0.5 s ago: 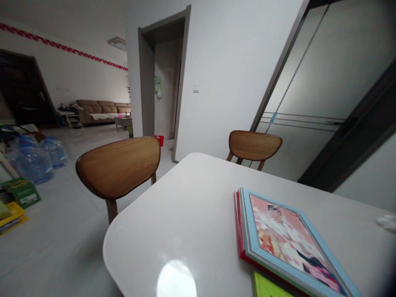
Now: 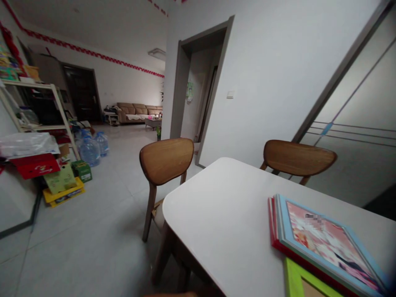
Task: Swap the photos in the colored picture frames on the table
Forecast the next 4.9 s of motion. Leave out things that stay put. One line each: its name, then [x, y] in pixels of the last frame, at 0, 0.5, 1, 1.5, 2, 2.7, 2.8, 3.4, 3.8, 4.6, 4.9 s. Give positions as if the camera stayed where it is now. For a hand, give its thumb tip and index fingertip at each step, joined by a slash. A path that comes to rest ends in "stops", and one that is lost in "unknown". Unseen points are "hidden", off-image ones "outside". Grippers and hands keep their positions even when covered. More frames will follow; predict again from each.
green picture frame: [309, 285] outside outside outside outside outside outside outside outside outside outside
brown backing board with stand: [316, 292] outside outside outside hidden hidden hidden hidden outside outside hidden

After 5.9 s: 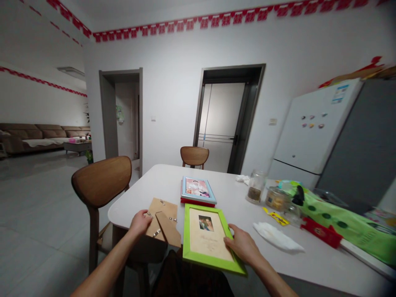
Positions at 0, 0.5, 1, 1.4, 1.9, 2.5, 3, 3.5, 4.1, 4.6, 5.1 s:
green picture frame: [209, 235] [215, 235] [213, 237] [213, 237] [227, 237] [231, 239] [228, 252] [231, 239] [227, 239] [224, 239] [219, 236]
blue portrait photo with cream card: [209, 233] [214, 233] [197, 207] [183, 224] [196, 229] [197, 222] [217, 217] [232, 235] [228, 233] [222, 233] [219, 234]
white tissue: [277, 237] [277, 237] [281, 237] [312, 247] stops
left hand: [151, 218]/[151, 213] [222, 252]/[214, 223] [197, 221]/[199, 200] [167, 230]/[167, 212] [180, 247]/[182, 225] [195, 232]/[201, 223] [213, 225]/[212, 218] [220, 270]/[216, 255] [212, 276]/[211, 254] [210, 275]/[210, 257] [210, 272]/[217, 261]
right hand: [229, 237]/[229, 225] [232, 232]/[223, 219] [256, 230]/[254, 227] [242, 234]/[242, 229] [250, 246]/[246, 233] [247, 239]/[245, 229] [229, 224]/[223, 217] [244, 234]/[234, 224] [238, 227]/[228, 222] [233, 227]/[225, 228] [232, 231]/[232, 232]

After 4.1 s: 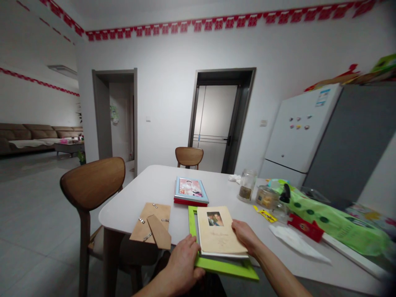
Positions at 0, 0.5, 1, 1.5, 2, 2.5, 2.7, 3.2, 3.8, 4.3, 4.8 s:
green picture frame: [217, 238] [214, 237] [210, 234] [212, 237] [212, 237] [212, 236] [209, 233] [200, 232] stops
brown backing board with stand: [152, 223] [152, 223] [152, 223] [152, 223] [164, 221] [211, 233] [209, 233] [199, 232] stops
blue portrait photo with cream card: [219, 231] [214, 232] [210, 233] [210, 233] [212, 236] hidden hidden hidden hidden hidden hidden
left hand: [203, 274]/[202, 253] [201, 273]/[201, 256] [200, 271]/[207, 259] [151, 249]/[157, 225] [157, 238]/[160, 232] [205, 253]/[205, 254] [207, 263]/[203, 256] [192, 263]/[193, 250] [190, 263]/[190, 254] [190, 265]/[191, 250] [190, 266]/[190, 254]
right hand: [228, 226]/[219, 220] [224, 226]/[216, 226] [223, 230]/[224, 231] [198, 228]/[196, 223] [175, 233]/[171, 221] [227, 248]/[222, 241] [224, 250]/[219, 243] [202, 266]/[195, 250] [213, 233]/[210, 229] [212, 233]/[209, 232] [189, 236]/[185, 238]

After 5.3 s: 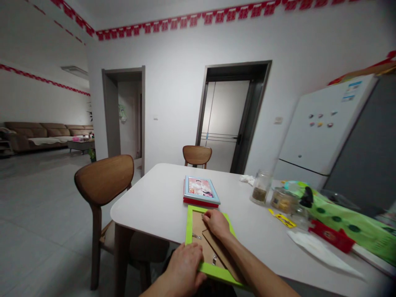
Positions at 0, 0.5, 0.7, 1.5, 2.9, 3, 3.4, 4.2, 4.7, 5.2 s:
green picture frame: [212, 242] [211, 243] [214, 245] [234, 214] [271, 238] stops
blue portrait photo with cream card: hidden hidden hidden [238, 214] [271, 237] stops
light blue picture frame: [201, 189] [201, 189] [201, 189] [201, 189] [201, 189] [201, 189] [200, 187] [217, 201] [208, 237] [211, 242]
white tissue: [320, 252] [320, 252] [320, 252] [320, 252] [345, 260] [347, 258] [338, 256] stops
left hand: [204, 277]/[206, 263] [205, 282]/[203, 251] [206, 284]/[206, 259] [235, 231]/[231, 220] [257, 259]/[254, 245] [252, 257]/[248, 239] [195, 211]/[190, 208] [213, 219]/[214, 204] [231, 275]/[236, 258] [226, 277]/[226, 254]
right hand: [205, 215]/[205, 218] [205, 212]/[208, 215] [211, 205]/[212, 214] [228, 237]/[216, 232] [319, 250]/[315, 253] [325, 253]/[321, 255] [209, 202]/[208, 193] [226, 205]/[221, 198] [227, 242]/[224, 233] [232, 243]/[231, 238]

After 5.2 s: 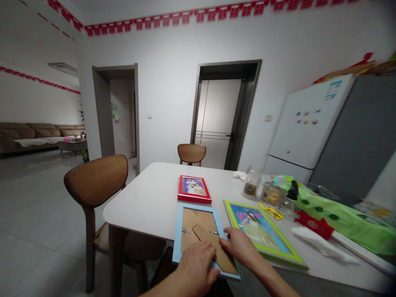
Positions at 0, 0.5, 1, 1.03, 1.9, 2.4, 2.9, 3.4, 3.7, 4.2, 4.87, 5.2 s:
light blue picture frame: [203, 237] [203, 236] [201, 235] [201, 235] [199, 237] [200, 235] [201, 237] [204, 244] [201, 239] [201, 236] [204, 230] [203, 229]
pink portrait photo with cream card: hidden hidden hidden hidden hidden hidden hidden hidden [202, 234] [202, 234] [203, 228] [194, 211]
brown backing board with stand: [202, 235] [202, 236] [199, 234] [198, 234] [197, 237] [197, 234] [199, 234] [191, 224] [177, 221] [158, 218] [152, 221] [152, 221]
left hand: [217, 270]/[217, 248] [184, 238]/[183, 221] [181, 236]/[181, 221] [181, 236]/[181, 221] [182, 238]/[183, 222] [181, 238]/[182, 221] [181, 238]/[181, 221] [180, 217]/[181, 219] [169, 213]/[168, 220] [152, 211]/[151, 215] [208, 253]/[200, 227] [191, 226]/[196, 210]
right hand: [223, 237]/[222, 232] [217, 228]/[213, 229] [185, 230]/[184, 231] [185, 229]/[184, 230] [195, 212]/[193, 212] [205, 253]/[197, 247] [203, 243]/[200, 231] [197, 226]/[193, 214] [208, 230]/[206, 223] [213, 240]/[213, 239] [220, 224]/[223, 212] [217, 220]/[222, 210]

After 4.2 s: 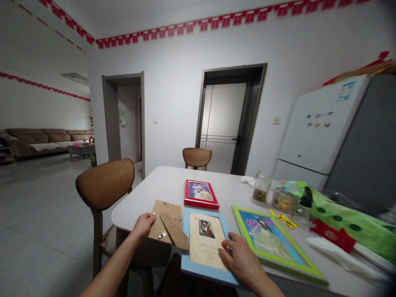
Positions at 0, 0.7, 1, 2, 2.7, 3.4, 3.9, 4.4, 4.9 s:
light blue picture frame: [209, 243] [212, 237] [212, 235] [213, 243] stops
pink portrait photo with cream card: [209, 240] [211, 234] [203, 216] [190, 241] [187, 228] [223, 234] [215, 238] [213, 241] [214, 242]
left hand: [159, 216]/[158, 220] [217, 261]/[209, 234] [200, 232]/[204, 215] [179, 272]/[183, 241] [177, 241]/[186, 231] [194, 236]/[189, 223] [204, 281]/[204, 249] [205, 282]/[209, 261] [149, 244]/[154, 231]
right hand: [222, 247]/[222, 247] [229, 231]/[232, 219] [226, 227]/[231, 216] [230, 242]/[230, 242] [223, 242]/[219, 235] [233, 227]/[227, 221] [224, 227]/[220, 220] [223, 234]/[226, 232] [165, 245]/[170, 234]

